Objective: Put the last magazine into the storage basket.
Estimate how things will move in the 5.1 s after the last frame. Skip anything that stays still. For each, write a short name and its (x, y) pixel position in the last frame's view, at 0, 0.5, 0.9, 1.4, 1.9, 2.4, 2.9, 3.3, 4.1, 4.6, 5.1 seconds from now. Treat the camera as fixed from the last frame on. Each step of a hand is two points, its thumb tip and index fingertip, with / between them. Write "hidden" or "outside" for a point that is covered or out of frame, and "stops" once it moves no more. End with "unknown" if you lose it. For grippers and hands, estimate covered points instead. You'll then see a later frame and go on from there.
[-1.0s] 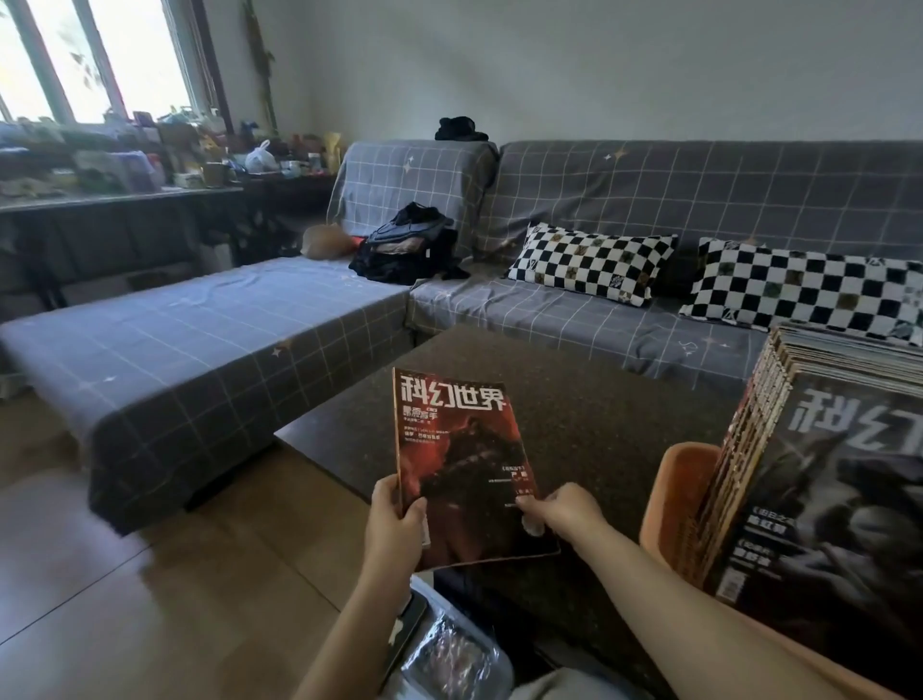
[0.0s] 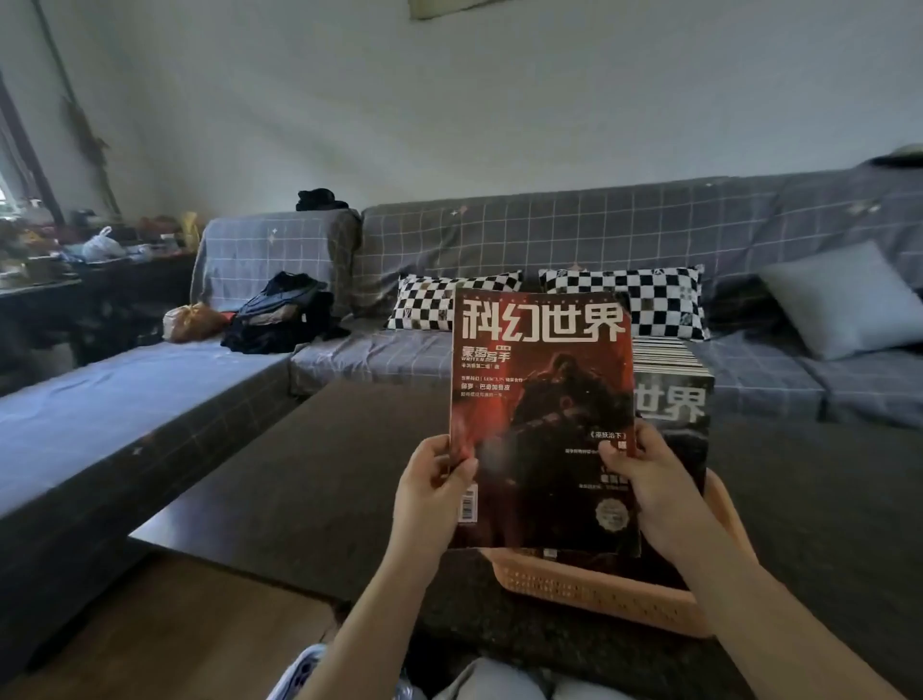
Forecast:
red-covered sci-fi magazine: (542, 421) (619, 484) (623, 487) (623, 487) (624, 483) (618, 484) (618, 482) (618, 482) (737, 474) (871, 454) outside
orange plastic basket: (620, 556) (620, 556) (620, 556) (620, 556) (620, 556) (620, 556) (620, 556) (604, 550) (711, 551) (829, 527) (888, 493)
stack of upright magazines: (669, 419) (669, 419) (669, 419) (669, 419) (619, 416) (616, 417) (616, 420) (616, 420) (726, 423) (836, 408) (889, 388)
left hand: (471, 458)/(465, 442) (551, 493)/(552, 478) (560, 489)/(550, 486) (586, 463)/(535, 426) (589, 424)/(559, 388) (581, 420)/(555, 398) (558, 484)/(496, 428) (535, 516)/(509, 496) (647, 501)/(608, 484) (782, 479)/(730, 463) (848, 448)/(791, 441)
right hand: (597, 446)/(596, 421) (685, 491)/(687, 466) (685, 499)/(703, 472) (664, 477)/(713, 442) (664, 437)/(654, 408) (653, 432)/(658, 409) (684, 508)/(735, 482) (695, 539)/(722, 532) (831, 528)/(851, 530) outside outside

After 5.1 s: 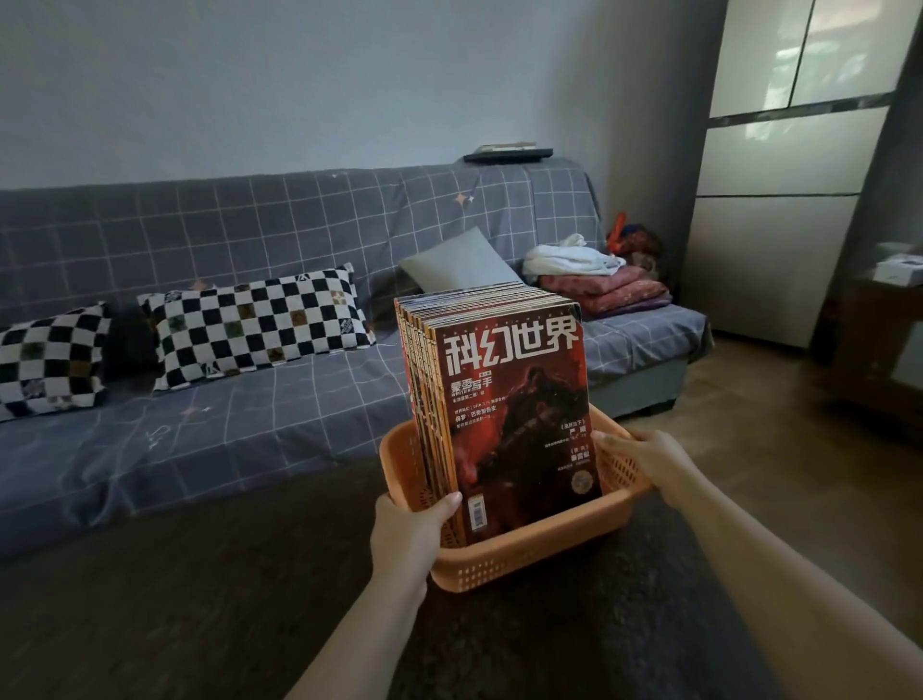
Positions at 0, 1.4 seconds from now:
red-covered sci-fi magazine: (519, 426) (527, 388)
orange plastic basket: (512, 501) (519, 456)
stack of upright magazines: (479, 393) (483, 369)
left hand: (455, 492)/(408, 494) (477, 449)/(430, 458)
right hand: (593, 434)/(604, 440) (594, 415)/(638, 399)

